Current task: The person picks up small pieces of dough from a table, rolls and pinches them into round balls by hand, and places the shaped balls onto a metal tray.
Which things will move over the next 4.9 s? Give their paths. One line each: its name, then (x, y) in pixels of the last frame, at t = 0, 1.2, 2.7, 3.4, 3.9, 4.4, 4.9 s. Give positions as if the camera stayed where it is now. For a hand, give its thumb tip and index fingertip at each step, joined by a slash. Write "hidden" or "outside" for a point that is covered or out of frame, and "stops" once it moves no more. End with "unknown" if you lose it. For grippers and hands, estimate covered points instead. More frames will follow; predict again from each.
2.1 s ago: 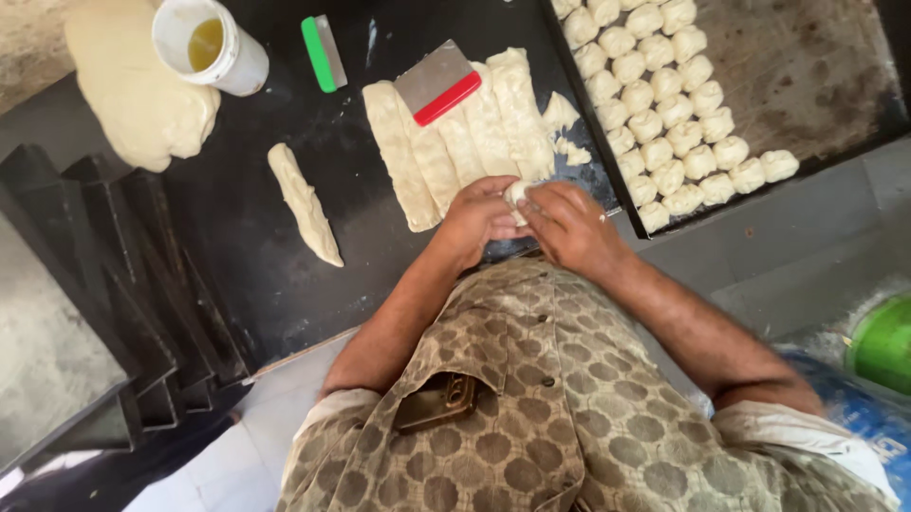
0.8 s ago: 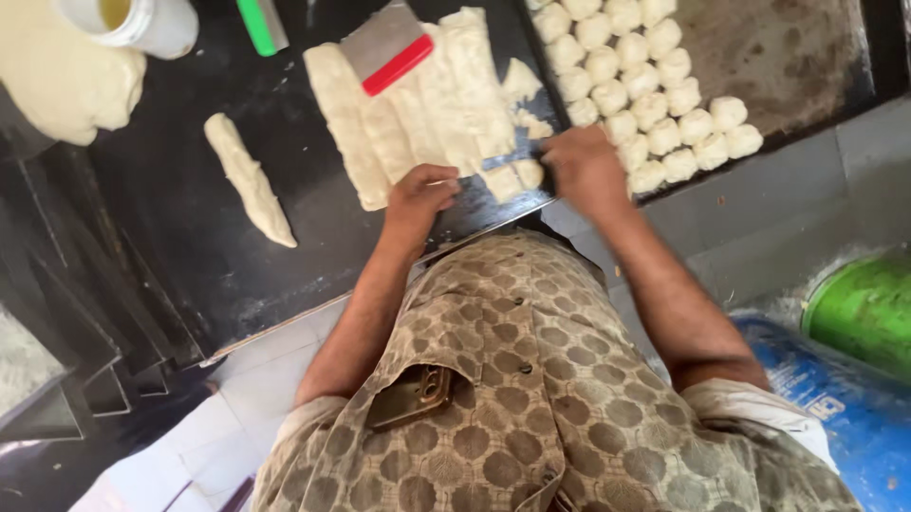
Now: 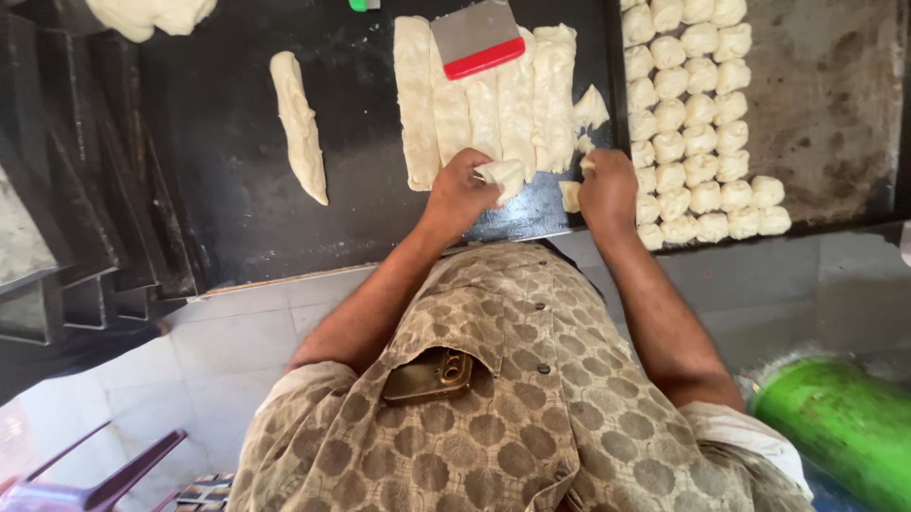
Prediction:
small dough piece: (501, 178) (516, 182) (551, 191) (750, 168) stops
small dough piece: (571, 196) (571, 196) (571, 196) (571, 196) (519, 195) (452, 193) (459, 198)
left hand: (500, 191)/(493, 167) (523, 197)/(526, 164) (536, 200)/(554, 182) (521, 181)/(524, 169) (522, 205)/(519, 188) (454, 197)/(449, 182) (463, 206)/(454, 185)
right hand: (591, 166)/(590, 155) (538, 180)/(522, 169) (560, 205)/(570, 186) (791, 165)/(794, 170) (568, 195)/(567, 188) (550, 161)/(533, 152) (561, 165)/(556, 156)

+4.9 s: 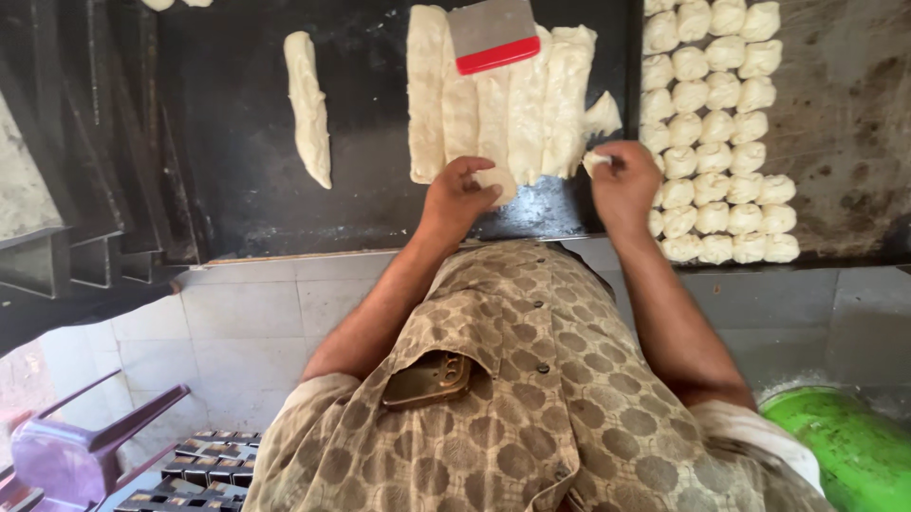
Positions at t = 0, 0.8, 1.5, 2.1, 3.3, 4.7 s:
small dough piece: (494, 183) (505, 187) (477, 195) (491, 180) (541, 177) (756, 163)
left hand: (498, 193)/(490, 170) (510, 195)/(511, 171) (489, 198)/(482, 182) (512, 197)/(502, 172) (557, 191)/(556, 154) (542, 162)/(542, 150)
right hand: (604, 161)/(600, 151) (627, 149)/(626, 142) (623, 149)/(629, 150) (600, 162)/(606, 159) (546, 180)/(542, 172) (750, 168)/(773, 154)

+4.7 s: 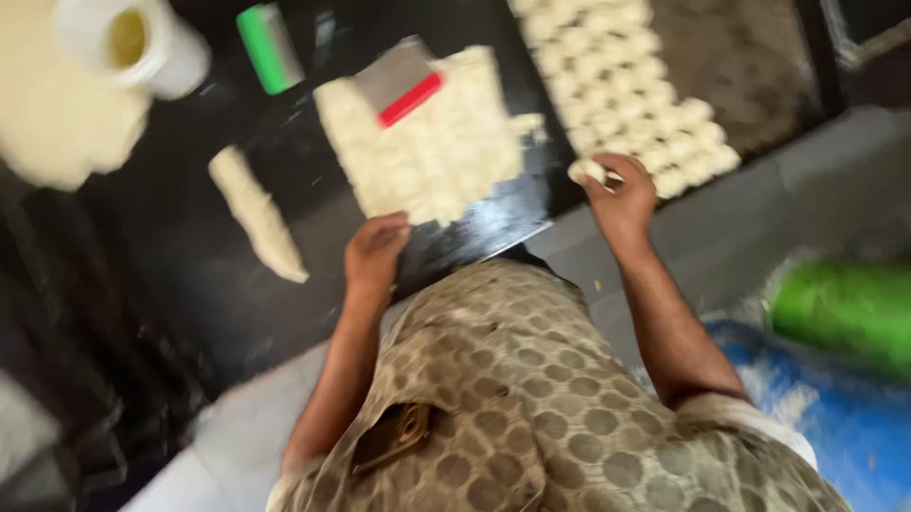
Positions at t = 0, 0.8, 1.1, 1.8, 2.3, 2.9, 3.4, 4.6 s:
long dough strip: (350, 149) (350, 149) (350, 149) (330, 208) (379, 261) (463, 221) (467, 219) (522, 182)
small dough piece: (588, 172) (658, 122) stops
left hand: (405, 235)/(402, 224) (427, 221)/(426, 211) (404, 234)/(401, 222) (307, 351)/(306, 340) (372, 295)/(354, 262) (424, 270)/(421, 247) (422, 264)/(408, 242) (409, 243)/(403, 227)
right hand: (586, 177)/(597, 160) (732, 101)/(731, 98) (549, 156)/(558, 120) (293, 165)/(291, 134) (354, 302)/(332, 257) (553, 176)/(546, 166) (515, 219)/(496, 200) (465, 259)/(435, 239)

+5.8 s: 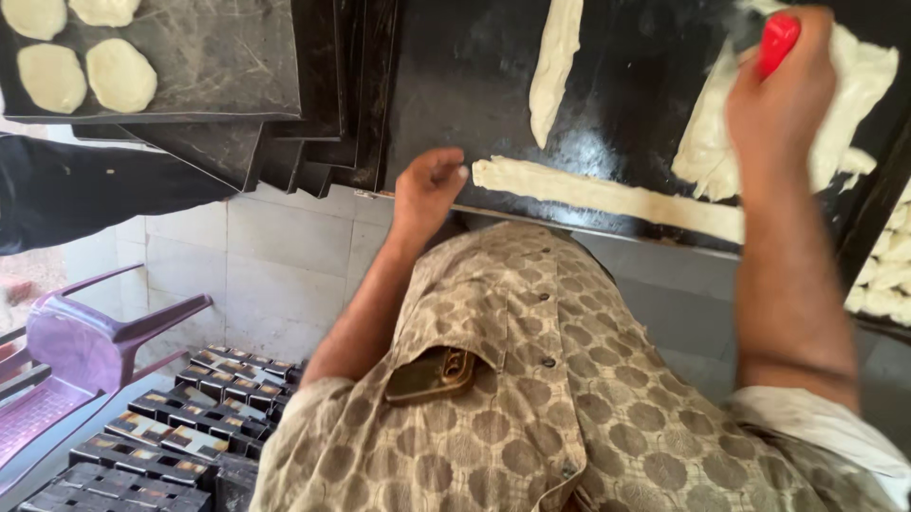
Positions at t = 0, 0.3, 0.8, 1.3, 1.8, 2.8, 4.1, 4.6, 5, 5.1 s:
red-handled dough scraper: (774, 43) (563, 173) (656, 180) (694, 177) (810, 175) (789, 5) stops
small dough piece: hidden (519, 180) (519, 180) (468, 152) (432, 140) (522, 199) (641, 183) (619, 174) (643, 194) (645, 182)
left hand: (464, 171)/(457, 154) (495, 165)/(491, 146) (499, 168)/(496, 153) (506, 170)/(504, 155) (473, 160)/(469, 143) (531, 194)/(526, 190) (630, 179)/(633, 157) (614, 182)/(627, 159) (641, 206)/(652, 170) (647, 187)/(659, 161)
right hand: (746, 72)/(763, 42) (574, 181)/(587, 143) (663, 183)/(684, 152) (695, 184)/(712, 163) (756, 188)/(780, 169) (779, 162)/(779, 150) (661, 196)/(672, 171) (631, 202)/(643, 188) (651, 195)/(663, 183) (645, 210)/(666, 184)

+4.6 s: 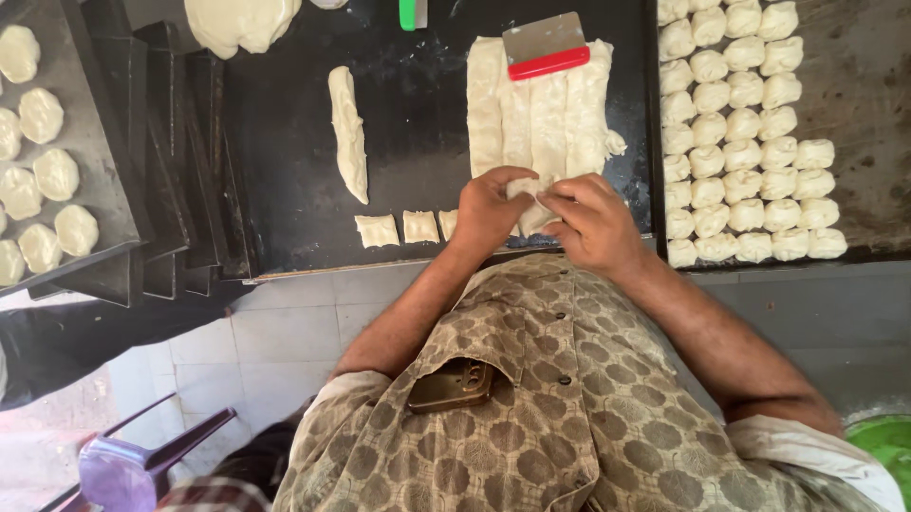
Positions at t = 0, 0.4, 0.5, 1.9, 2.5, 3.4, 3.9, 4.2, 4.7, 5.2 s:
small dough piece: (530, 196) (557, 207) (555, 197) (566, 184) (558, 185) (768, 151) (895, 117) (875, 119) (867, 124) (867, 124)
small dough piece: (377, 230) (377, 230) (377, 230) (377, 230) (377, 230) (377, 230) (480, 221) (501, 192) (607, 201) (537, 218)
left hand: (534, 204)/(539, 182) (563, 218)/(563, 186) (564, 201)/(568, 176) (565, 206)/(569, 172) (561, 195)/(557, 167) (463, 185)/(451, 179) (432, 229)/(410, 223) (436, 208)/(420, 201) (584, 199)/(586, 172) (549, 197)/(551, 172)
right hand: (546, 217)/(549, 203) (565, 207)/(572, 194) (562, 221)/(570, 195) (724, 150)/(692, 148) (567, 202)/(566, 185) (794, 159)/(830, 138) outside outside (610, 184)/(606, 177) (557, 226)/(561, 204)

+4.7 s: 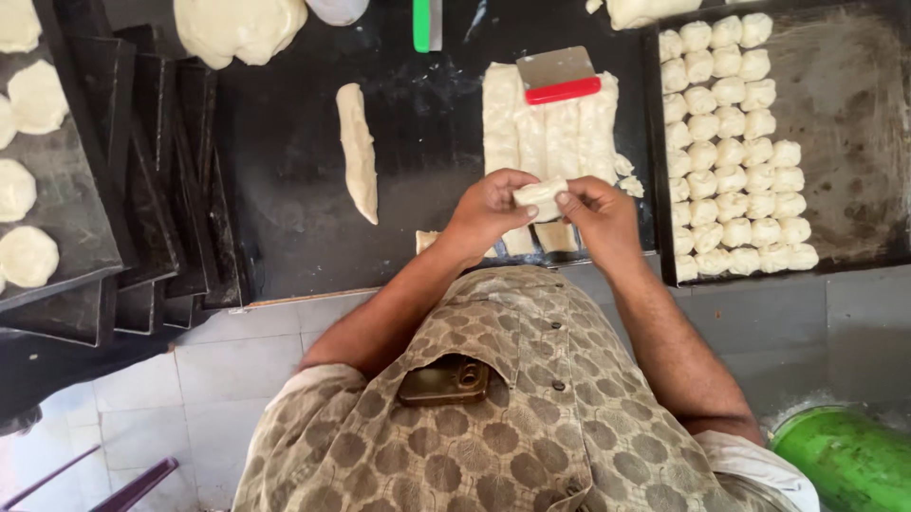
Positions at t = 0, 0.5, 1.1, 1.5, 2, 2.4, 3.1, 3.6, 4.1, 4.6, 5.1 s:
small dough piece: (541, 198) (503, 199) (522, 203) (496, 185) (509, 200) (524, 188) outside (813, 142) (808, 122) stops
small dough piece: (426, 242) (426, 242) (426, 242) (426, 242) (426, 242) (426, 242) (426, 242) (403, 218) (434, 218) (464, 219) (476, 219)
left hand: (534, 209)/(537, 183) (502, 206)/(505, 182) (526, 220)/(509, 173) (501, 189)/(495, 196) (512, 218)/(503, 177) (510, 203)/(514, 181) (447, 209)/(429, 194) (404, 215)/(391, 211) unknown
right hand: (559, 196)/(555, 190) (507, 233)/(512, 211) (528, 201)/(531, 188) (600, 254)/(581, 253) (519, 194)/(529, 186) (517, 209)/(517, 195) (909, 128)/outside (808, 140)/(809, 141) (692, 155)/(691, 146) (638, 185)/(641, 171) (599, 160)/(599, 158)

